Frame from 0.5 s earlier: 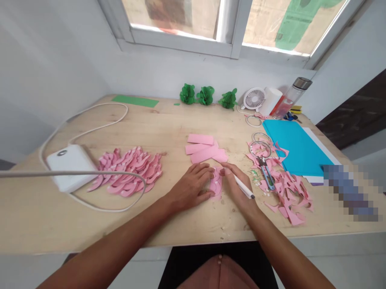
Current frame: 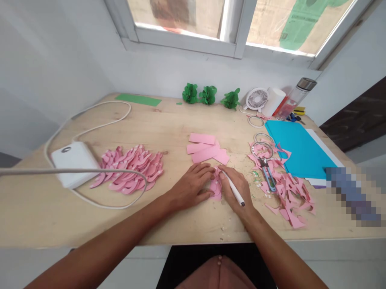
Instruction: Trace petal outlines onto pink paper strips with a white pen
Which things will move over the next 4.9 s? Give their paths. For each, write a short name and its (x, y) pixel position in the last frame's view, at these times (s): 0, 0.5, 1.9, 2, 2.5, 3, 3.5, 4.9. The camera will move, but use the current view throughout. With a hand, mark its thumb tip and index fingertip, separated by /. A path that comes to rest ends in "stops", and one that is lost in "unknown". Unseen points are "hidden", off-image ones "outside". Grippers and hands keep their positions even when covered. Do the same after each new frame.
white pen: (233, 189) (234, 188) (233, 186) (233, 186) (232, 186) (234, 185) (233, 181) (233, 165)
right hand: (221, 175)/(215, 169) (222, 175)/(216, 169) (222, 173)/(215, 167) (222, 173)/(215, 167) (221, 173)/(215, 167) (222, 174)/(220, 165) (220, 173)/(217, 172) (218, 166)/(216, 165)

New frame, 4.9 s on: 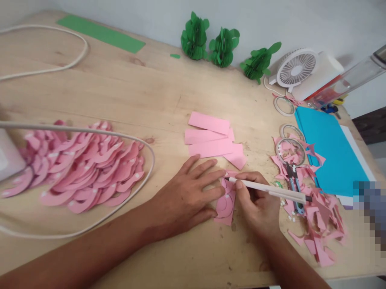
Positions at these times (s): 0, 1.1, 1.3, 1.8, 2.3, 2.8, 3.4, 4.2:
right hand: (238, 182)/(236, 181) (236, 183)/(232, 183) (237, 183)/(232, 183) (239, 183)/(235, 186) (240, 185)/(236, 188) (240, 187)/(237, 189) stops

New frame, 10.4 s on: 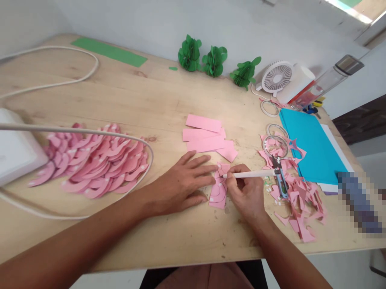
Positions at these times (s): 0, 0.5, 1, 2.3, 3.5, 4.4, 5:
white pen: (251, 174) (252, 175) (256, 174) (243, 233) (252, 216) stops
right hand: (230, 176)/(227, 179) (230, 175)/(227, 178) (234, 172)/(230, 176) (225, 212)/(218, 203) (227, 201)/(222, 192) stops

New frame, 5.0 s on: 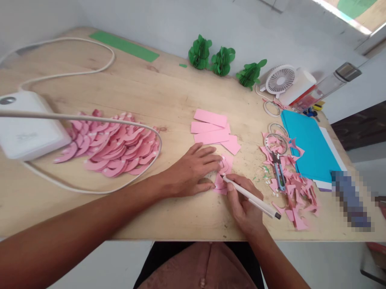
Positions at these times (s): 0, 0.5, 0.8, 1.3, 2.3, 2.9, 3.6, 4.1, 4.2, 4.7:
white pen: (251, 197) (252, 199) (252, 199) (251, 199) (250, 197) (253, 191) (248, 189) stops

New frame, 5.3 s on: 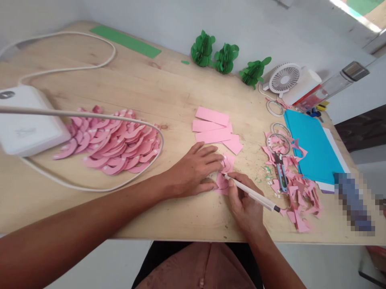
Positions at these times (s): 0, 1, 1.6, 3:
right hand: (232, 182)/(227, 178) (234, 183)/(229, 179) (235, 184)/(230, 181) (234, 185)/(230, 185)

